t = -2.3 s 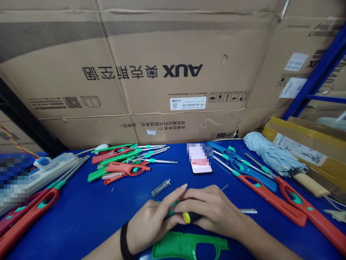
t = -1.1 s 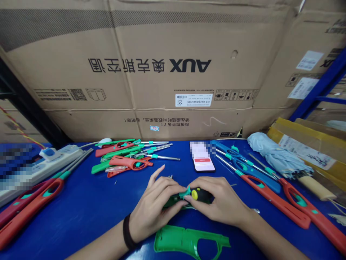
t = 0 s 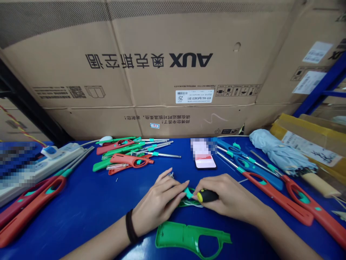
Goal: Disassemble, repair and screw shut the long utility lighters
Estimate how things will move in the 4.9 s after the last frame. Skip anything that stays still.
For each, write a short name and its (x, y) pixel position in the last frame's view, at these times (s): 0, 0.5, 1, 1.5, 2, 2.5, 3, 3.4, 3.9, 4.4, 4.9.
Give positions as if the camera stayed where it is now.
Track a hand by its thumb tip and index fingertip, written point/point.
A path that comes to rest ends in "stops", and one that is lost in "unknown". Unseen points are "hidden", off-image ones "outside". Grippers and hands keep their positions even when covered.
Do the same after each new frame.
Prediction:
left hand: (182, 195)/(193, 184) (188, 209)/(185, 204) (186, 205)/(185, 206) (185, 204)/(185, 202) (186, 205)/(185, 202) (180, 207)/(184, 207) (179, 204)/(186, 204) (182, 204)/(185, 206) (182, 203)/(183, 207) (184, 204)/(184, 206) (185, 205)/(184, 207)

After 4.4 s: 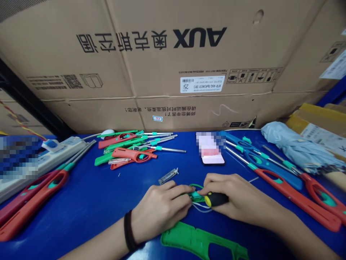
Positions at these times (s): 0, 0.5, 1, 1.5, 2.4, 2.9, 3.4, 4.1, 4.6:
black and yellow screwdriver: (216, 199) (217, 197) (211, 202) (211, 207) (216, 197) (217, 196) (216, 195) (217, 195) (215, 198)
left hand: (190, 203)/(189, 205) (190, 204)/(190, 205) (189, 202)/(190, 204) (187, 203)/(188, 203) (187, 198)/(189, 198) (187, 197)/(189, 196) (186, 193)/(189, 193) (188, 195)/(190, 195) (188, 198)/(190, 197)
right hand: (212, 200)/(202, 204) (216, 201)/(201, 200) (209, 205)/(195, 201) (208, 208)/(195, 203) (217, 200)/(207, 200) (212, 197)/(205, 197) (218, 198)/(209, 199) (218, 199)/(203, 198) (215, 201)/(200, 199)

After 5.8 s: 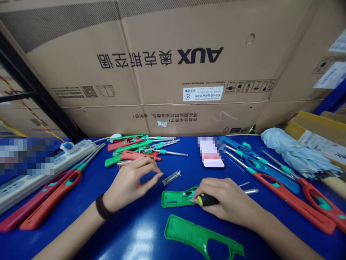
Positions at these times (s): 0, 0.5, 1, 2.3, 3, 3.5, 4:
black and yellow screwdriver: (207, 200) (209, 197) (207, 193) stops
clear lighter fuel tank: (171, 178) (171, 178) (176, 183) (178, 191) stops
left hand: (161, 175)/(161, 175) (159, 160)/(156, 162) (177, 185)/(177, 181) (180, 195)/(185, 189) stops
right hand: (201, 200)/(197, 201) (201, 199)/(195, 198) (203, 196)/(195, 193) (203, 195)/(197, 195) (201, 199)/(195, 197) (201, 196)/(194, 193) (200, 197)/(194, 193)

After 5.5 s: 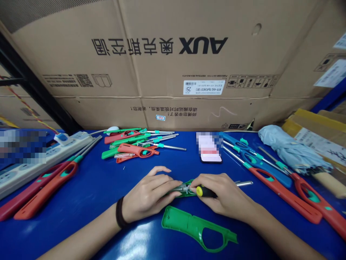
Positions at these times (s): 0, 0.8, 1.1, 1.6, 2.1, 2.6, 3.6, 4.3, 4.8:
black and yellow screwdriver: (205, 191) (207, 189) (207, 189) (206, 187) (208, 187) (206, 189) (210, 208) (210, 215) (216, 180)
green lighter cover half: (198, 227) (198, 227) (198, 227) (198, 227) (198, 227) (198, 227) (198, 227) (193, 209) (183, 179)
clear lighter fuel tank: (178, 188) (177, 186) (178, 186) (177, 188) (172, 191) (172, 191) (170, 190) (177, 187) (177, 187)
left hand: (179, 193)/(185, 186) (177, 189)/(185, 183) (178, 191)/(185, 184) (178, 192)/(184, 186) (177, 195)/(179, 191) (177, 194)/(179, 191) (176, 192)/(179, 188) (187, 223)/(189, 194) (173, 177)/(164, 195)
right hand: (199, 193)/(191, 193) (197, 192)/(190, 188) (199, 190)/(193, 190) (197, 190)/(193, 189) (198, 188)/(194, 187) (198, 190)/(194, 190) (203, 249)/(199, 209) (202, 224)/(193, 215) (203, 187)/(195, 167)

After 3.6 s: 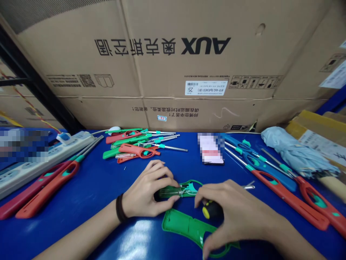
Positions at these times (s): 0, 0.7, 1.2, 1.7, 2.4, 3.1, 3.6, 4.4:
black and yellow screwdriver: (212, 210) (211, 218) (218, 181) (220, 182) (226, 182) (226, 182) (224, 181) (221, 177)
green lighter cover half: (195, 230) (195, 211) (185, 180) (184, 177) (176, 165) (181, 166) stops
clear lighter fuel tank: (171, 191) (178, 188) (178, 188) (178, 188) (178, 188) (176, 189) (174, 187) (172, 186)
left hand: (177, 193)/(180, 189) (188, 225)/(191, 196) (174, 177)/(165, 196) (172, 167)/(164, 188) (168, 162)/(164, 177) (184, 197)/(184, 181) (184, 195)/(183, 182) (183, 194)/(182, 180)
right hand: (205, 253)/(200, 211) (204, 227)/(194, 217) (204, 188)/(196, 169) (203, 188)/(198, 166) (218, 192)/(216, 189) (215, 191)/(214, 188) (215, 189)/(212, 188) (215, 182)/(204, 176)

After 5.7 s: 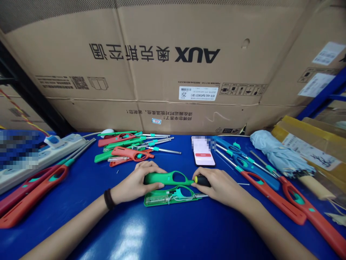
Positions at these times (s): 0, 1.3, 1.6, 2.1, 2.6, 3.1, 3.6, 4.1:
black and yellow screwdriver: (202, 181) (210, 190) (211, 189) (209, 190) (210, 189) (206, 192) (213, 182) (200, 207)
green lighter cover half: (169, 178) (174, 194) (175, 194) (172, 194) (172, 193) (171, 194) (172, 179) (170, 174)
left hand: (164, 184)/(167, 174) (168, 208)/(170, 192) (168, 210)/(169, 193) (163, 206)/(166, 193) (164, 203)/(166, 192) (161, 207)/(161, 194) (166, 190)/(159, 181) (166, 185)/(159, 177)
right hand: (194, 184)/(194, 181) (200, 202)/(203, 194) (201, 203)/(204, 194) (198, 202)/(202, 195) (198, 201)/(202, 194) (196, 203)/(199, 196) (198, 180)/(195, 172) (193, 203)/(186, 205)

